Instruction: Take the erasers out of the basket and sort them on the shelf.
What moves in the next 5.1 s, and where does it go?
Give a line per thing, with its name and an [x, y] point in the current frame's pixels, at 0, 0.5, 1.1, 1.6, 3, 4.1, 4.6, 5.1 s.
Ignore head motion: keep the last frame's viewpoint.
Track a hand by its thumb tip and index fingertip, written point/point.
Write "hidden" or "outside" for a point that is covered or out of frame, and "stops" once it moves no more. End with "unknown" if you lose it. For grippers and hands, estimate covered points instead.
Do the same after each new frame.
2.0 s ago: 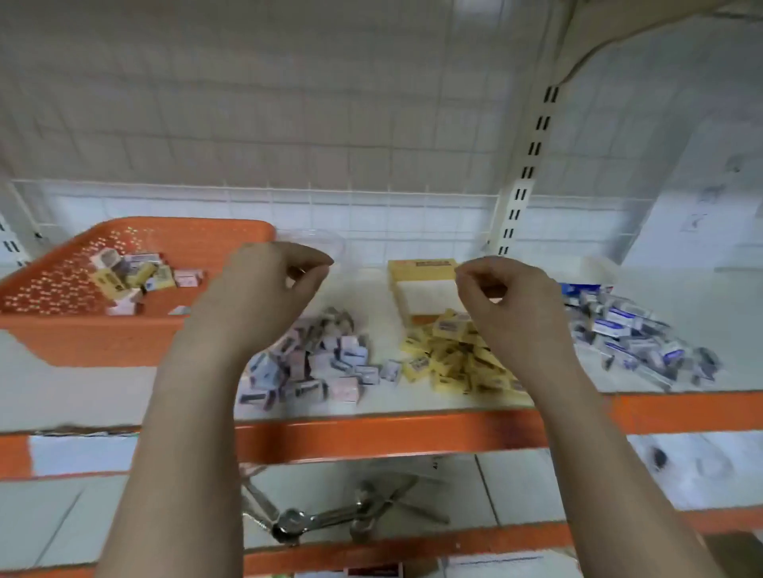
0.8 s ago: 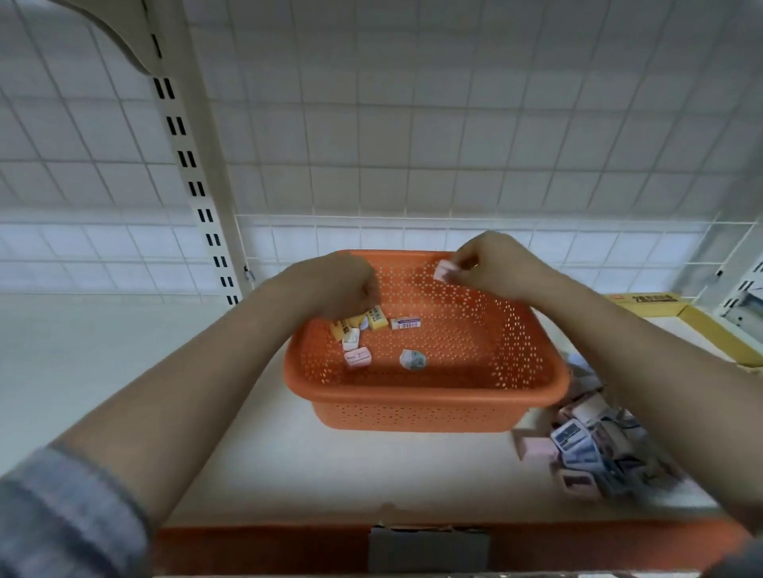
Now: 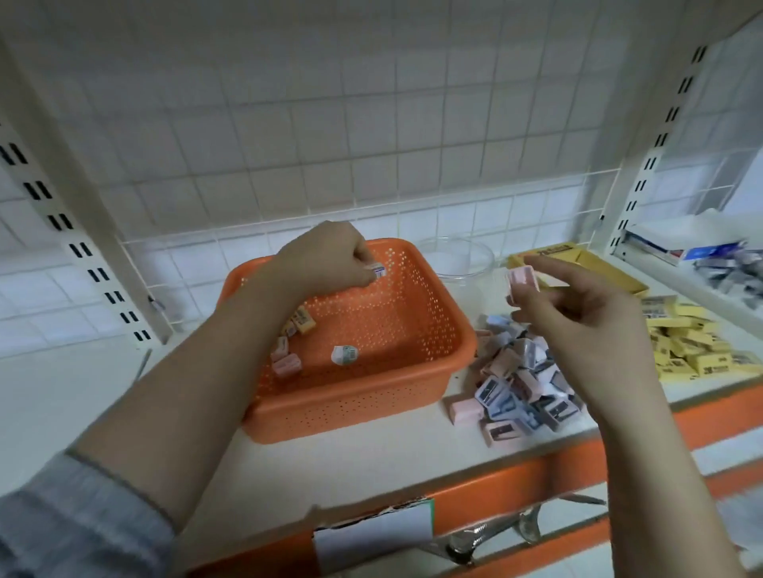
pink pencil sharpener: [522, 280] [647, 308] [561, 361] hidden hidden hidden hidden hidden
white and blue eraser: [377, 272] [542, 340] [544, 349] outside outside hidden hidden hidden
yellow eraser: hidden hidden hidden hidden hidden [300, 318] [339, 268] [418, 267]
left hand: [375, 273]/[372, 272] [550, 341]/[536, 320] [551, 356]/[535, 333] outside outside [238, 330]/[254, 321] [276, 287]/[278, 296] [290, 316]/[287, 311]
right hand: [516, 279]/[517, 257] [614, 326]/[616, 300] [592, 347]/[580, 327] outside outside [307, 331]/[323, 313] [345, 283]/[358, 285] [413, 280]/[425, 288]

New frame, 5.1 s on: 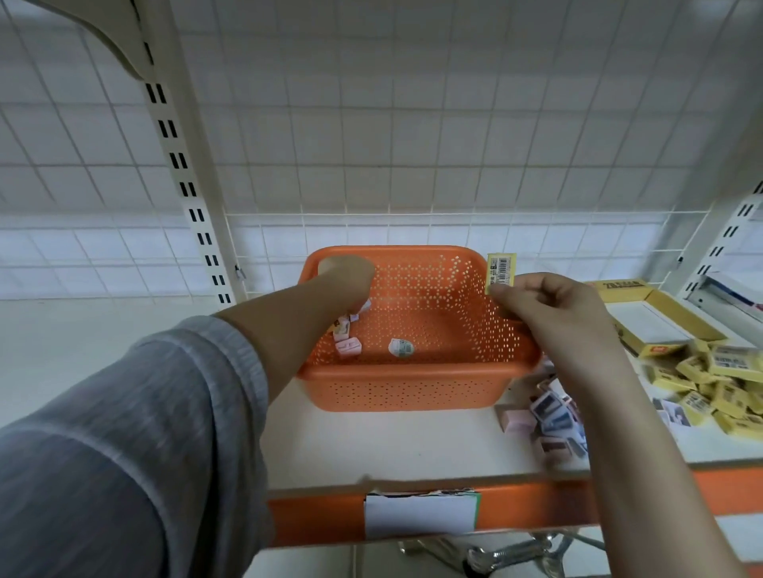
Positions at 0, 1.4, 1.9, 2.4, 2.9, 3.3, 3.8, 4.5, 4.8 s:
yellow eraser: [501, 271] outside outside outside hidden hidden hidden hidden hidden
yellow eraser: hidden [723, 362] outside outside hidden hidden hidden hidden hidden
pink pencil sharpener: [348, 347] [348, 347] [348, 347] [348, 347] [348, 347] [352, 345] [474, 261] [637, 290] [688, 336]
yellow eraser: [333, 334] [333, 334] [333, 334] [333, 334] [333, 334] [333, 334] [338, 347] [468, 299] [580, 345]
left hand: [356, 303]/[355, 297] [706, 362]/[690, 331] outside [734, 351]/[729, 343] [352, 292]/[359, 288] [288, 295]/[305, 295] [334, 344]/[360, 338] [467, 304]/[475, 284] [573, 347]/[577, 318]
right hand: [490, 283]/[500, 292] outside outside outside [436, 273]/[429, 274] [354, 357]/[359, 345] [463, 266]/[479, 276] [619, 291]/[628, 298] [659, 338]/[664, 333]

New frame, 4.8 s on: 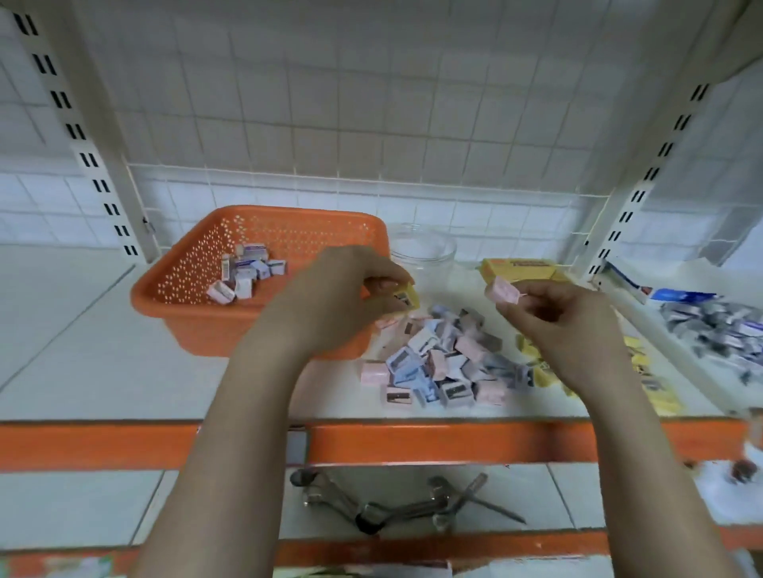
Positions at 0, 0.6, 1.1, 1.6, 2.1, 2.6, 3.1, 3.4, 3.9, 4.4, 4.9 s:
pink pencil sharpener: [504, 292] [477, 344] hidden hidden hidden hidden hidden hidden hidden hidden hidden
yellow eraser: [405, 296] [444, 282] outside outside outside outside [689, 331] [633, 349] [601, 333] hidden hidden
left hand: [404, 298]/[415, 274] [439, 283]/[446, 269] outside outside [728, 303]/[733, 313] outside [677, 321]/[675, 311] [627, 338]/[620, 325] [581, 292]/[590, 293] [234, 239]/[247, 239] [173, 231]/[191, 230]
right hand: [499, 298]/[503, 294] [541, 322]/[535, 310] outside outside/[756, 413] outside outside outside outside/[757, 417] outside/[749, 353] [364, 208]/[345, 209] [275, 271]/[285, 263]

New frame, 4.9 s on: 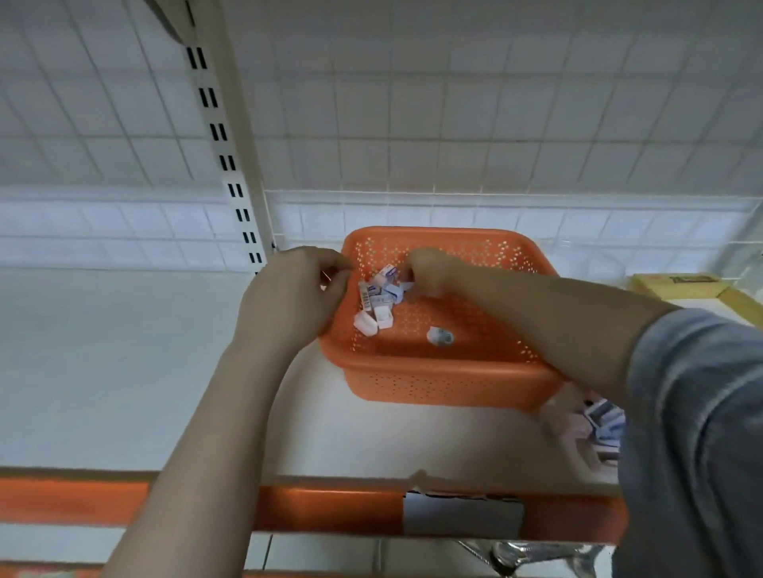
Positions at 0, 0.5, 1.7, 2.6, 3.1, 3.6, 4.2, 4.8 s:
light blue pencil sharpener: [405, 286] [525, 261] [647, 357] hidden hidden hidden hidden hidden
white and blue eraser: [386, 275] hidden [645, 434] outside hidden hidden hidden hidden
light blue pencil sharpener: [392, 292] [392, 292] [392, 292] hidden hidden hidden [394, 297] [535, 260]
white and blue eraser: hidden hidden hidden hidden hidden hidden [379, 278] [401, 288]
left hand: [344, 268]/[356, 264] [402, 275]/[390, 263] [669, 441]/[653, 415] outside outside [509, 261]/[521, 257] [335, 283]/[353, 275] [405, 290]/[400, 276]
right hand: [405, 295]/[411, 285] [516, 255]/[517, 262] [651, 343]/[648, 343] outside outside [655, 243]/[654, 255] [389, 291]/[393, 280] [538, 258]/[534, 250]

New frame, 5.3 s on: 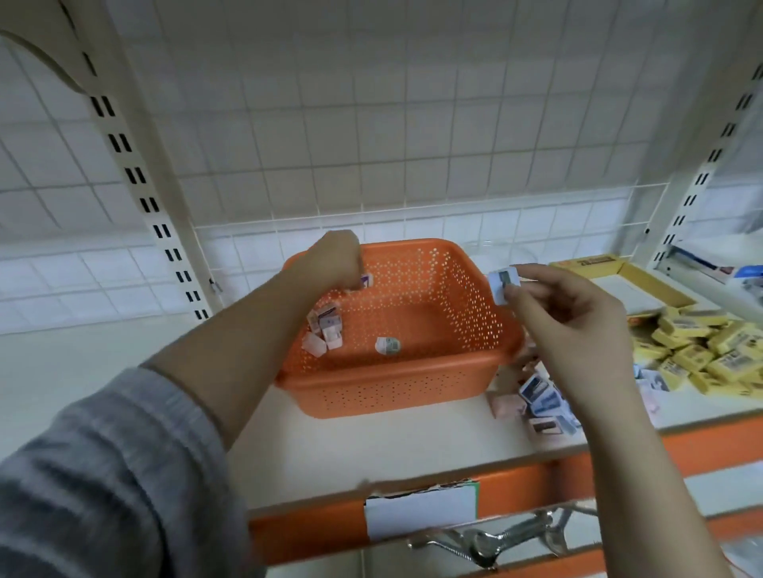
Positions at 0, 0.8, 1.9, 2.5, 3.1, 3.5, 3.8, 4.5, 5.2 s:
light blue pencil sharpener: [504, 284] [641, 350] hidden hidden hidden hidden hidden hidden hidden
white and blue eraser: [365, 280] [550, 364] outside hidden hidden hidden hidden hidden hidden
light blue pencil sharpener: hidden hidden hidden hidden [332, 317] [330, 318] [378, 277] [489, 256] [747, 358]
white and blue eraser: hidden [328, 312] [328, 312] [328, 312] [328, 312] [328, 312] [328, 312] [385, 272] [562, 340]
left hand: [357, 285]/[355, 277] [563, 378]/[573, 350] outside [688, 232]/[682, 230] [320, 301]/[328, 295] [290, 302]/[302, 298] [332, 276]/[333, 279] [382, 274]/[382, 271] [575, 336]/[564, 314]
right hand: [509, 287]/[508, 269] [574, 334]/[564, 329] outside outside [358, 304]/[341, 291] [334, 330]/[336, 312] [376, 283]/[389, 272] [482, 272]/[493, 267] [631, 357]/[628, 330]

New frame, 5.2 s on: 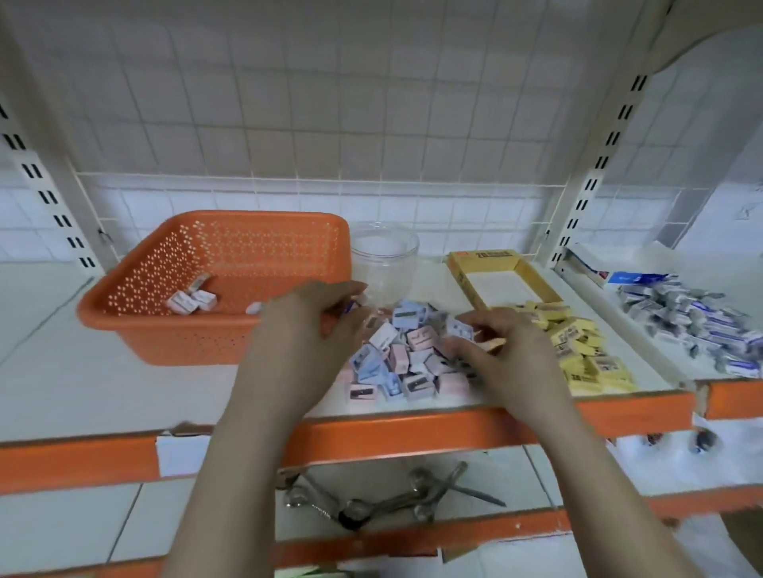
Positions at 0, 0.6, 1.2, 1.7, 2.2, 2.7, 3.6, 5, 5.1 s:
white and blue eraser: [348, 306] [430, 295] [720, 296] [715, 285] hidden hidden hidden hidden hidden
white pencil sharpener: [204, 299] [204, 299] [204, 299] [204, 299] [204, 299] [204, 299] [261, 222] [461, 345] [461, 345]
white eraser with barcode: [198, 281] [198, 281] [198, 281] [198, 281] [198, 281] [198, 281] [198, 281] [400, 320] [433, 301]
left hand: [364, 304]/[369, 285] [447, 302]/[451, 274] [730, 302]/[728, 291] [713, 285]/[707, 280] [460, 242]/[469, 238] [140, 233]/[160, 229] [219, 264]/[216, 251] [402, 323]/[400, 303] [435, 303]/[430, 282]
right hand: [446, 336]/[455, 312] [573, 340]/[565, 332] [743, 392]/[720, 378] [734, 381]/[717, 381] [575, 258]/[571, 249] [228, 266]/[232, 260] [254, 229]/[264, 224] [470, 338]/[470, 317] [533, 325]/[529, 313]

